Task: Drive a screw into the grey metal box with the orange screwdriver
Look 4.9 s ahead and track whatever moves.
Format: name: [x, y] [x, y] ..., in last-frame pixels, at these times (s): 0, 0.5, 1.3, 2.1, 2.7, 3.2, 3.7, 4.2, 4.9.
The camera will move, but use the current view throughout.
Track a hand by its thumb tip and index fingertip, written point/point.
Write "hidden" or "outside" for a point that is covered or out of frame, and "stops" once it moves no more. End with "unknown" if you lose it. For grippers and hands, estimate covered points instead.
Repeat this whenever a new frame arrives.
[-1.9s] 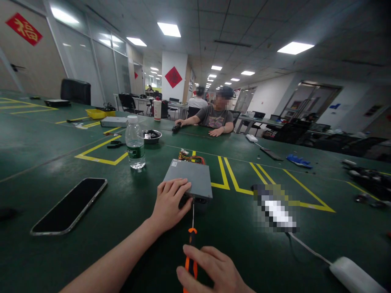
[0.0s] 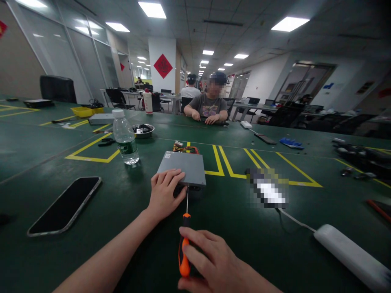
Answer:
right hand: [179, 285]/[182, 251] [178, 280]/[178, 251] [180, 279]/[181, 253] [179, 276]/[182, 254] [180, 280]/[182, 253] [180, 284]/[182, 253] [178, 276]/[173, 253] [180, 275]/[175, 251] [181, 274]/[176, 247]

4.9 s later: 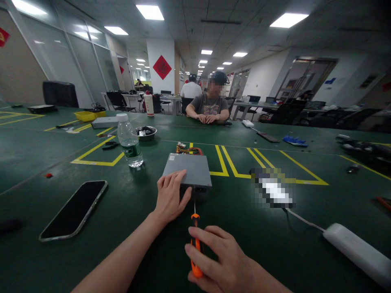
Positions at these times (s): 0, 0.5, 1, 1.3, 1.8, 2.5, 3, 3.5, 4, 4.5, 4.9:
right hand: [194, 277]/[187, 250] [190, 277]/[185, 250] [188, 278]/[185, 251] [189, 278]/[184, 251] [189, 276]/[184, 252] [188, 277]/[188, 251] [187, 277]/[187, 252] [193, 274]/[193, 256] [188, 285]/[192, 254] [187, 282]/[187, 255] [187, 279]/[187, 254]

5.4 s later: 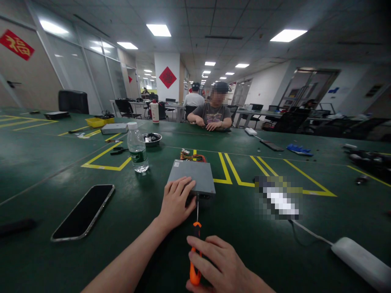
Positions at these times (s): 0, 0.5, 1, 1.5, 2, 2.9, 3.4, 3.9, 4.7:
right hand: [192, 285]/[190, 259] [194, 283]/[196, 262] [194, 286]/[197, 262] [194, 289]/[196, 261] [192, 288]/[188, 261] [186, 281]/[184, 260] [190, 286]/[183, 258] [190, 284]/[185, 261] [189, 282]/[185, 263]

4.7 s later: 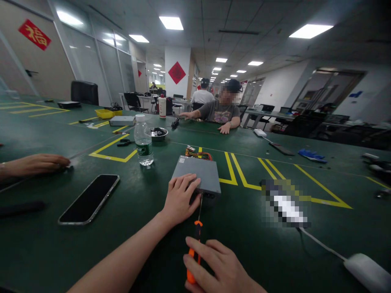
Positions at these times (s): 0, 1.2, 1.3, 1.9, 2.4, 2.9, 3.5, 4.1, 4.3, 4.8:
orange and black screwdriver: [197, 238] [202, 236] [203, 238] [199, 238] [203, 236] [203, 237] [201, 238] [204, 237] [207, 235] [226, 250]
right hand: [191, 282]/[187, 261] [195, 278]/[196, 260] [194, 282]/[199, 263] [191, 286]/[189, 256] [197, 276]/[197, 261] [195, 282]/[199, 264] [196, 279]/[195, 258] [208, 255]/[198, 242] [206, 244]/[207, 239] [226, 261]/[225, 253]

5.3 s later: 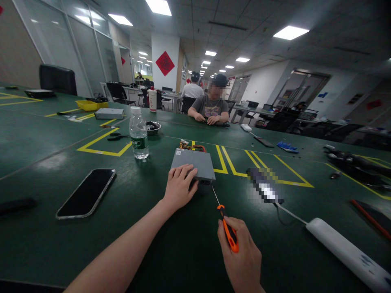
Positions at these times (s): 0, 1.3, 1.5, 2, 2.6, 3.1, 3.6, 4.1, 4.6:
orange and black screwdriver: [224, 216] [223, 216] [219, 217] [220, 213] [215, 213] [219, 212] [216, 212] [218, 214] [214, 215]
right hand: [224, 227]/[222, 221] [222, 225]/[222, 218] [216, 230]/[217, 215] [220, 227]/[215, 214] [211, 239]/[211, 222] [220, 238]/[217, 220] [216, 236]/[219, 223] [214, 236]/[218, 222] [209, 241]/[208, 222]

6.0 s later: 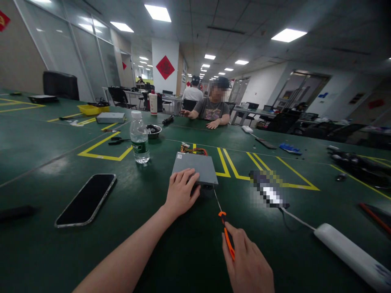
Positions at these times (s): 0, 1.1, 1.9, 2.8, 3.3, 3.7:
orange and black screwdriver: [226, 225] [227, 225] [223, 228] [220, 230] [208, 225] [209, 224]
right hand: [226, 238]/[226, 226] [227, 229]/[223, 228] [223, 225]/[216, 229] [220, 226]/[209, 228] [211, 222]/[202, 225] [212, 221]/[202, 224]

